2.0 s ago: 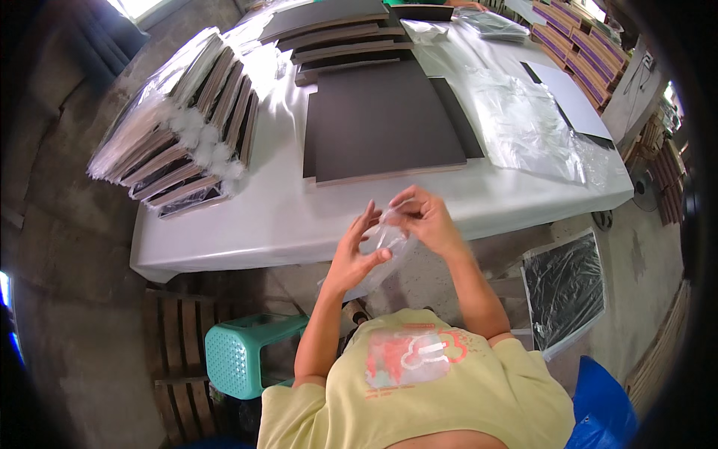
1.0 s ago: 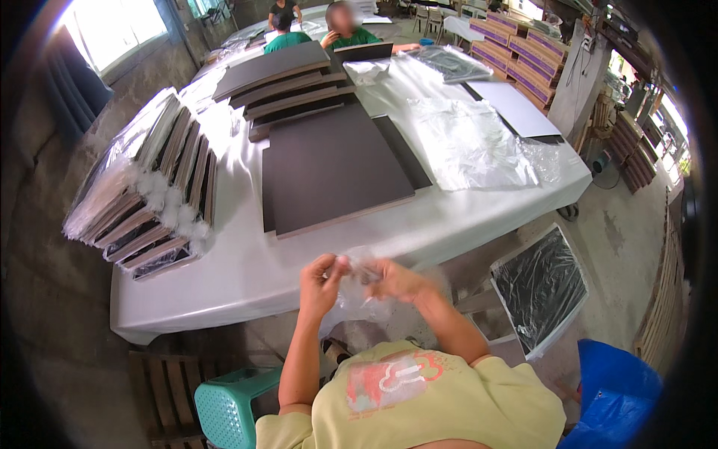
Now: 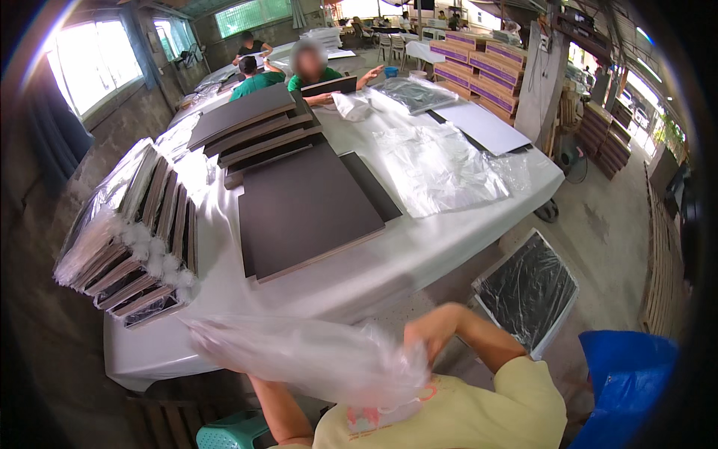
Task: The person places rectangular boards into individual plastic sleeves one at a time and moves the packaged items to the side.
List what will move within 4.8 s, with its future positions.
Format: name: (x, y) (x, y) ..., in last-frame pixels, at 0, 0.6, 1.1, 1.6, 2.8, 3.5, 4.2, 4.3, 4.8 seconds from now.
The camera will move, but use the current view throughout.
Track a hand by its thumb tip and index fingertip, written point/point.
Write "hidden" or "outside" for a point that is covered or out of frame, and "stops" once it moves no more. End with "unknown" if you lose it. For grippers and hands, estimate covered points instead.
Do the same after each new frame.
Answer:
clear plastic sleeve: (314, 357) (396, 319) (278, 367) (301, 347) (326, 261) (342, 309) (341, 297) (346, 298) (344, 281)
black and white board: (307, 211) (307, 211) (307, 211) (307, 211) (305, 205) (314, 241) (323, 243) stops
left hand: (286, 352)/(309, 335) (306, 358)/(324, 341) (197, 356)/(201, 326) (221, 356)/(224, 325) (265, 281)/(253, 266) (268, 337)/(273, 317) (267, 297)/(267, 295) (268, 301)/(268, 299) (266, 287)/(266, 287)
right hand: (452, 268)/(423, 250) (476, 228)/(445, 218) (410, 304)/(379, 313) (418, 305)/(393, 315) (391, 236)/(397, 218) (419, 265)/(422, 256) (420, 270)/(420, 262) (422, 269)/(420, 261) (402, 240)/(404, 236)

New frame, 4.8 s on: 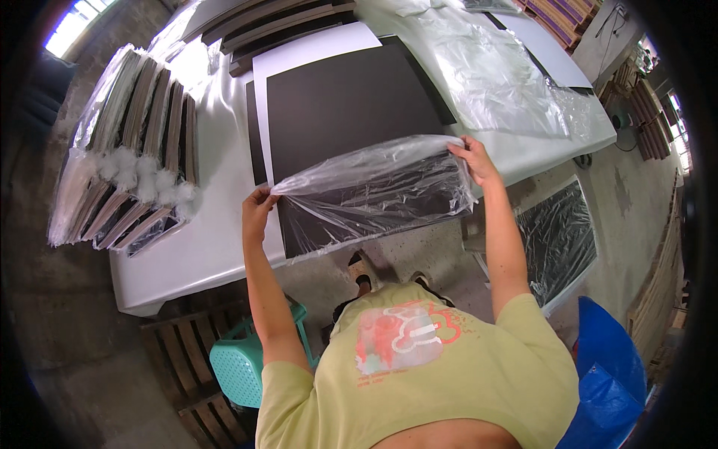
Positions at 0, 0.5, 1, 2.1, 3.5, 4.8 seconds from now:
clear plastic sleeve: (376, 193) (328, 15) outside (380, 200) (553, 247) (558, 239)
black and white board: (361, 146) (324, 16) (319, 12) (382, 205) (554, 248) (558, 239)
left hand: (278, 196)/(278, 196) (132, 114)/(147, 96) (203, 108)/(204, 106) (300, 307)/(294, 319) (458, 258)/(461, 249) (339, 346)/(337, 342)
right hand: (450, 152)/(452, 148) (553, 45)/(550, 62) (463, 44)/(474, 54) (490, 271)/(493, 270) (537, 310)/(536, 311) (479, 105)/(480, 105)

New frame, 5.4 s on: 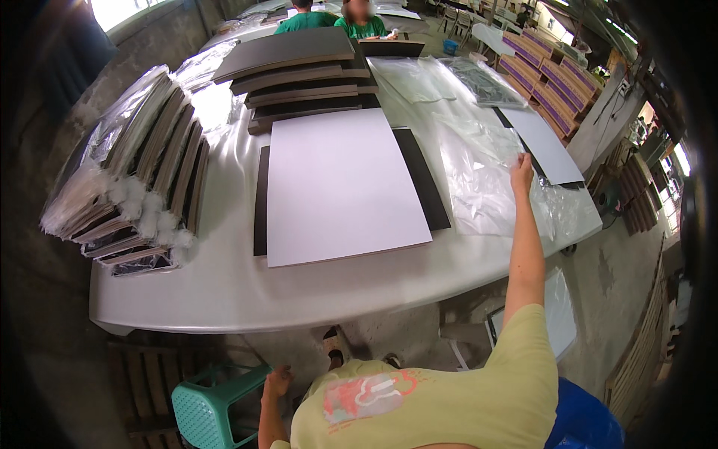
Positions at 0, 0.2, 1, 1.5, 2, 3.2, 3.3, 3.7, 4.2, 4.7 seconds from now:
clear plastic sleeve: hidden hidden hidden hidden hidden hidden hidden hidden (381, 351) (335, 376)
bunch of clear plastic sleeves: (482, 180) (480, 181) (509, 203) (533, 389) (510, 427) (336, 372) (346, 368) (352, 365) (268, 373) (271, 384)
left hand: (293, 376)/(288, 366) (293, 388)/(289, 378) (472, 289)/(461, 242) (487, 213)/(484, 211) (501, 267)/(506, 225) (367, 351)/(364, 341) (356, 347)/(352, 339) (360, 341)/(357, 335) (189, 404)/(187, 406) (367, 342)/(350, 316)
right hand: (517, 153)/(519, 152) (508, 147)/(511, 137) (578, 153)/(578, 144) outside (497, 399)/(504, 390) (380, 330)/(387, 328) (379, 335)/(376, 337) (373, 322)/(367, 312) (487, 297)/(486, 296) (362, 326)/(364, 321)

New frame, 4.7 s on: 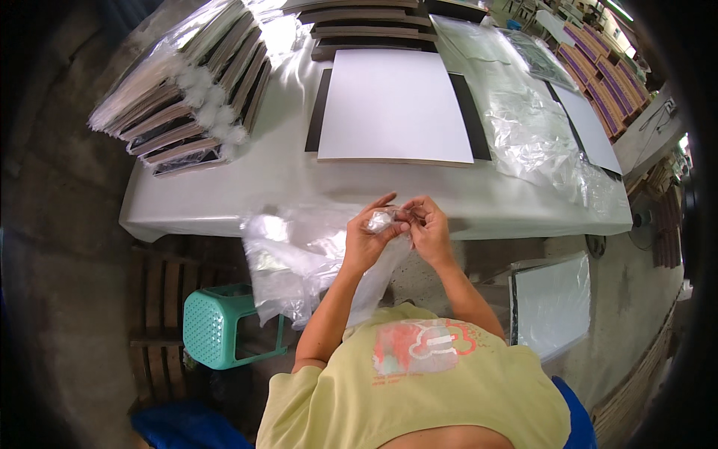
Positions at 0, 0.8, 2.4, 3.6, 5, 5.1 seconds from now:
black and white board: (395, 107) (395, 107) (395, 107) (392, 109) (388, 160) (393, 161)
clear plastic sleeve: (365, 264) (368, 254) (411, 222) (390, 166) (388, 209) (391, 207)
bunch of clear plastic sleeves: (297, 264) (285, 237) (316, 273) (297, 236) stops
left hand: (404, 230)/(392, 201) (261, 212)/(263, 202) (300, 251)/(306, 228) (319, 162)/(318, 148) (311, 168)/(308, 168) (320, 177)/(315, 169)
right hand: (401, 214)/(404, 211) (462, 301)/(435, 288) (521, 193)/(539, 185) (474, 179)/(481, 159) (476, 201)/(477, 198) (478, 196)/(479, 193)

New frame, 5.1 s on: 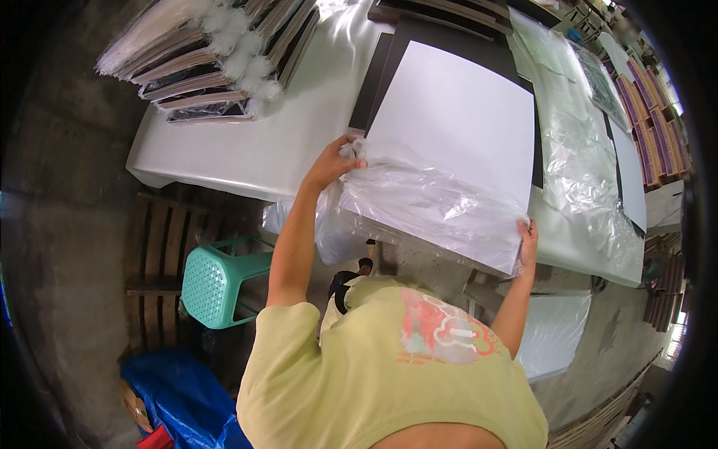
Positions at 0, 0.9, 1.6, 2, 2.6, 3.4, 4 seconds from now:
black and white board: (443, 157) (436, 241) (597, 359) (596, 373) hidden (588, 399) (601, 355)
clear plastic sleeve: (432, 210) (426, 261) (539, 309) (575, 345) hidden (580, 382) (598, 350)
bunch of clear plastic sleeves: (323, 224) (327, 235) (450, 291) (569, 297) (600, 390) (610, 371) (532, 322)
left hand: (361, 159)/(355, 146) (353, 184)/(348, 178) (454, 252)/(441, 227) (656, 229)/(656, 226) unknown
right hand: (520, 220)/(521, 216) (506, 259)/(512, 253) (579, 344)/(587, 347) (626, 372)/(628, 374) unknown

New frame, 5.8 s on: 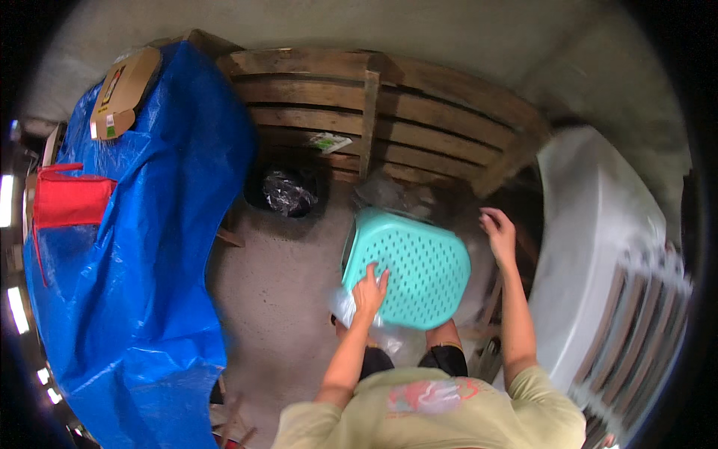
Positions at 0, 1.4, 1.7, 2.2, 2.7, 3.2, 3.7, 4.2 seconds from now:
bunch of clear plastic sleeves: (361, 314) (376, 304) (456, 373) outside outside outside outside outside
clear plastic sleeve: (395, 195) (501, 324) (488, 433) outside outside outside outside outside
left hand: (387, 277)/(373, 267) (444, 278)/(464, 281) (516, 379)/(530, 355) outside outside outside outside outside
right hand: (484, 219)/(483, 212) (482, 437)/(486, 436) outside outside outside outside outside outside

